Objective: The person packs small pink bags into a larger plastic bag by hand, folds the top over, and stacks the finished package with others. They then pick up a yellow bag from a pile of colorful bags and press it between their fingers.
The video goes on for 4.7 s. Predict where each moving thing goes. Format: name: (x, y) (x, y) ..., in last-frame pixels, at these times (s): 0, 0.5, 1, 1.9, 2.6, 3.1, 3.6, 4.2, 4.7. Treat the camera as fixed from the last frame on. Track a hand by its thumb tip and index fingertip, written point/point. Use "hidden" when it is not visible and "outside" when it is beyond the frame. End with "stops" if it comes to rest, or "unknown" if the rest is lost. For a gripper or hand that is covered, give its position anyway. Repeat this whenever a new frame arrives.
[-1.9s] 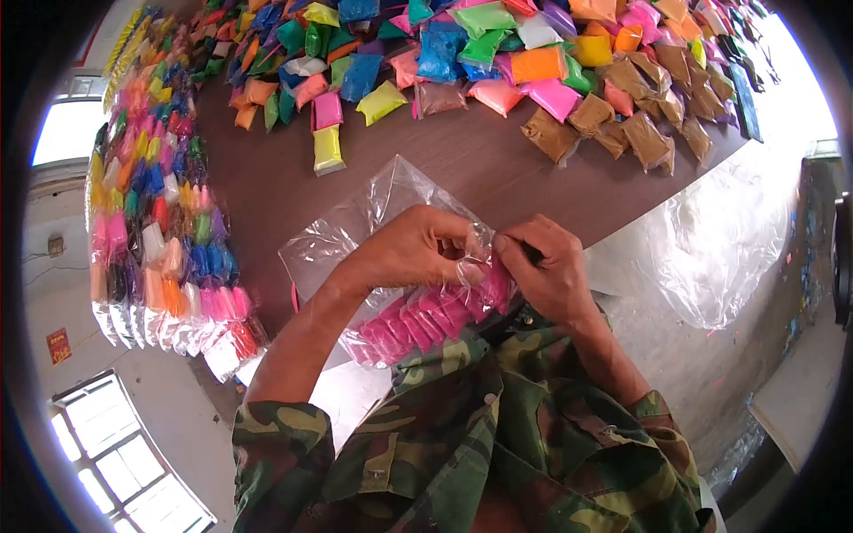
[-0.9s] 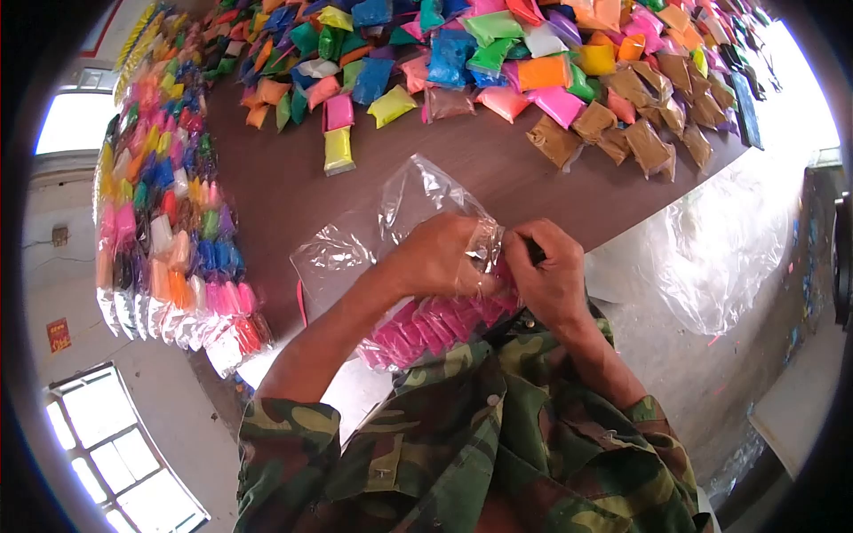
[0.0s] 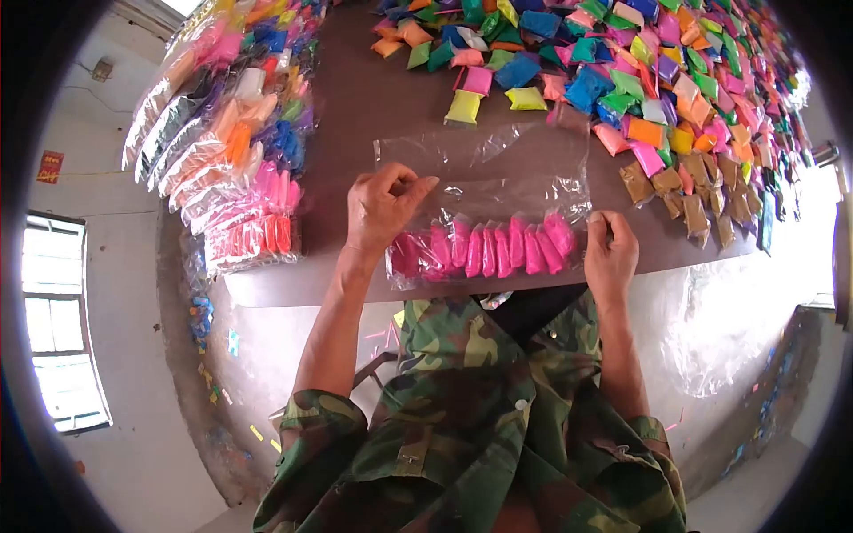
clear plastic bag of pink packets: (482, 248) (476, 250) (466, 253) (480, 252) (466, 206) (461, 208) (462, 209) (456, 209) (454, 210)
left hand: (433, 181)/(411, 182) (433, 288)/(394, 250) (435, 280)/(381, 234) (432, 267)/(385, 233) (431, 232)/(404, 207) (503, 312)/(478, 280) (489, 304)/(463, 270) (471, 277)/(439, 239) (466, 276)/(433, 235)
right hand: (597, 216)/(594, 218) (489, 227)/(489, 178) (451, 245)/(445, 217) (556, 250)/(542, 208) (529, 244)/(536, 226) (527, 266)/(524, 244) (512, 221)/(523, 208) (497, 213)/(499, 201) (481, 195)/(482, 190)

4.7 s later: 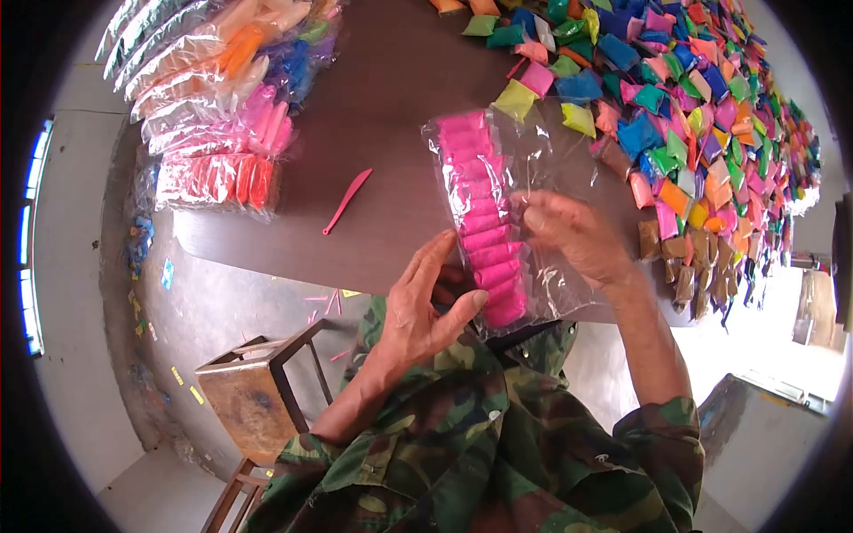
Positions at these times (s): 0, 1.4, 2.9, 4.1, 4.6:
clear plastic bag of pink packets: (482, 216) (474, 209) (495, 223) (529, 257) (522, 259)
left hand: (477, 294)/(449, 235) (451, 159)/(417, 129) (496, 188)/(479, 140) (492, 280)/(508, 210) (478, 280)/(501, 202)
right hand: (526, 214)/(514, 200) (504, 120)/(478, 117) (550, 211)/(555, 209) (577, 223)/(594, 198) (535, 296)/(576, 242)

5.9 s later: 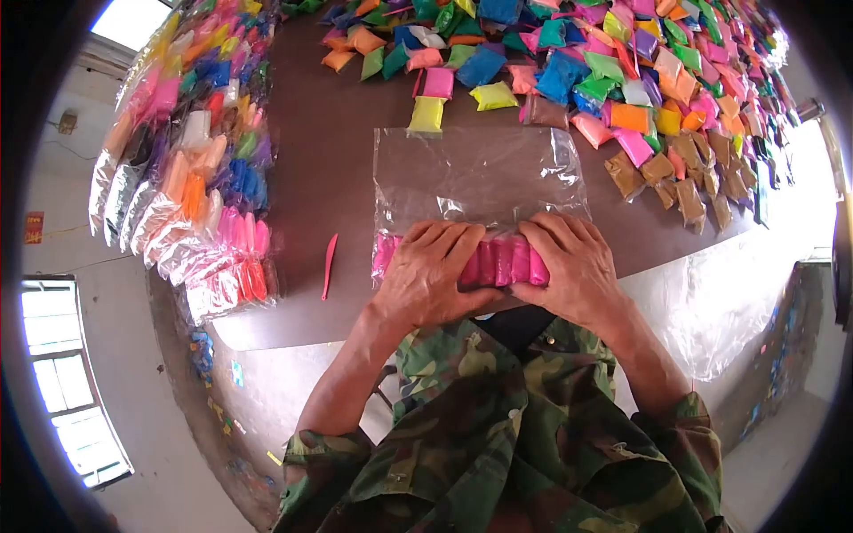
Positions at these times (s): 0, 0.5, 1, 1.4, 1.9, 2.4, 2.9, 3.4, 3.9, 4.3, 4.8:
clear plastic bag of pink packets: (482, 261) (479, 260) (473, 259) (465, 261) (483, 263) (488, 270) (480, 260) (480, 232) (476, 213) stops
left hand: (492, 296)/(481, 227) (466, 289)/(462, 232) (435, 291)/(413, 221) (422, 290)/(398, 225) (422, 294)/(398, 230) (426, 307)/(400, 252) (416, 282)/(389, 249) (394, 211)/(379, 235) (396, 205)/(373, 197) (395, 206)/(372, 192) (408, 220)/(390, 195)
right hand: (522, 284)/(527, 228) (516, 287)/(529, 228) (517, 287)/(529, 227) (525, 291)/(534, 214) (549, 289)/(560, 226) (556, 294)/(569, 240) (560, 272)/(573, 235) (570, 205)/(575, 202) (569, 165)/(580, 176) (560, 176)/(573, 176) (553, 178)/(553, 155)

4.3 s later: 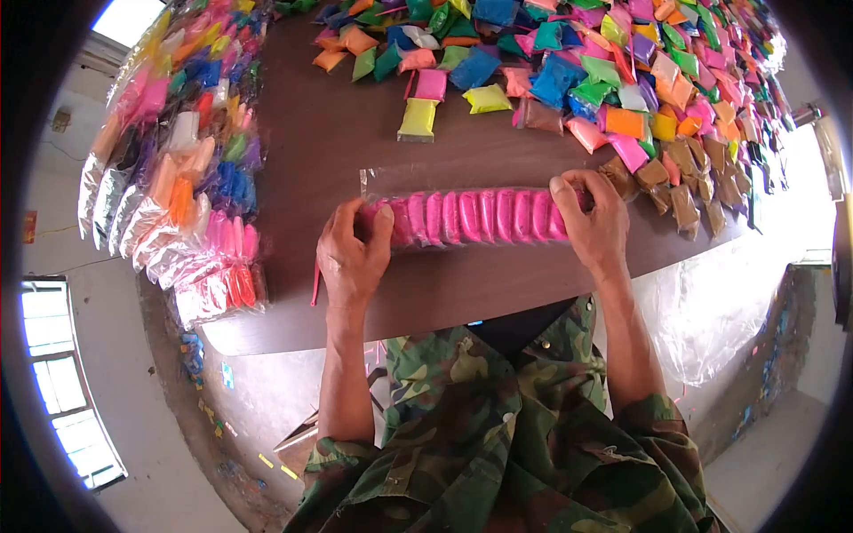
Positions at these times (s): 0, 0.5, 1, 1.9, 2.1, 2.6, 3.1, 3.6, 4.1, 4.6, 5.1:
clear plastic bag of pink packets: (471, 217) (466, 216) (464, 217) (472, 225) (472, 226) (466, 232) (479, 228) (486, 229) (475, 236) (471, 242) (475, 246)
left hand: (385, 211)/(362, 197) (398, 226)/(380, 201) (425, 253)/(381, 182) (428, 223)/(414, 215) (430, 227)/(414, 212) (421, 271)/(391, 217) (495, 268)/(474, 190) (474, 265)/(459, 206) (422, 278)/(385, 233) (406, 288)/(376, 238) (399, 291)/(375, 239)
right hand: (554, 182)/(567, 182) (547, 184)/(547, 160) (552, 186)/(541, 164) (531, 216)/(540, 186) (522, 264)/(542, 191) (527, 243)/(542, 199) (532, 243)/(548, 199) (529, 241)/(552, 200) (528, 245)/(550, 203) (535, 260)/(550, 201) (547, 262)/(555, 202)

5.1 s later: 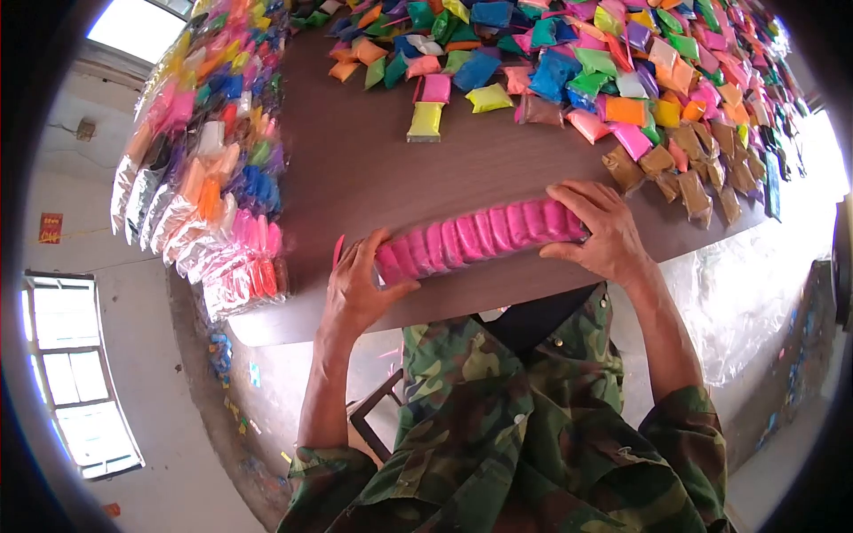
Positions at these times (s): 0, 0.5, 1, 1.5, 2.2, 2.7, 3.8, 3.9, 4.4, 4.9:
clear plastic bag of pink packets: (477, 236) (485, 238) (490, 238) (489, 242) (487, 241) (487, 241) (478, 249) (475, 250) (470, 255) (467, 253)
left hand: (409, 282)/(385, 232) (416, 290)/(389, 229) (522, 264)/(513, 198) (444, 287)/(422, 235) (401, 288)/(364, 228) (475, 292)/(449, 221) (431, 292)/(391, 253) (427, 291)/(380, 253) (414, 302)/(368, 261) (407, 307)/(374, 263)
right hand: (550, 252)/(554, 191) (554, 253)/(560, 202) (557, 254)/(563, 204) (555, 255)/(560, 204) (589, 235)/(607, 162) (551, 263)/(572, 175) (553, 258)/(560, 210) (553, 260)/(561, 211) (551, 258)/(557, 211) (550, 256)/(555, 206)

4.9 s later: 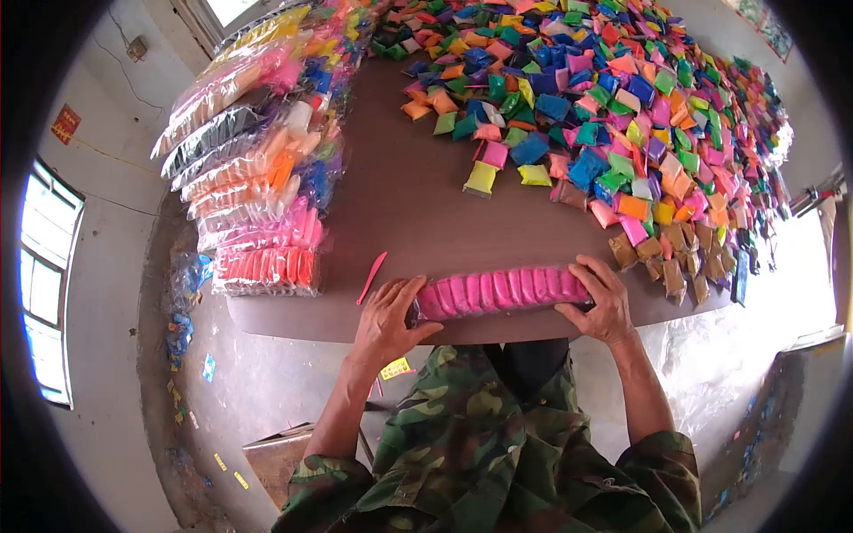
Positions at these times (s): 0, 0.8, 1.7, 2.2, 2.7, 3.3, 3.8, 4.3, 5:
clear plastic bag of pink packets: (501, 290) (505, 295) (517, 292) (515, 296) (497, 302) (489, 300) (478, 304) (297, 264) (228, 256)
left hand: (437, 326)/(420, 281) (474, 323)/(464, 272) (506, 323)/(507, 276) (498, 325)/(492, 279) (425, 343)/(405, 292) (302, 310)/(298, 303) (309, 305)/(306, 300) (310, 308)/(304, 302) (305, 311)/(301, 303)
right hand: (561, 306)/(575, 267) (558, 310)/(572, 272) (564, 311)/(571, 273) (566, 311)/(573, 273) (560, 314)/(571, 273) (527, 327)/(520, 264) (528, 318)/(518, 272) (354, 284)/(333, 232) (249, 272)/(250, 251)

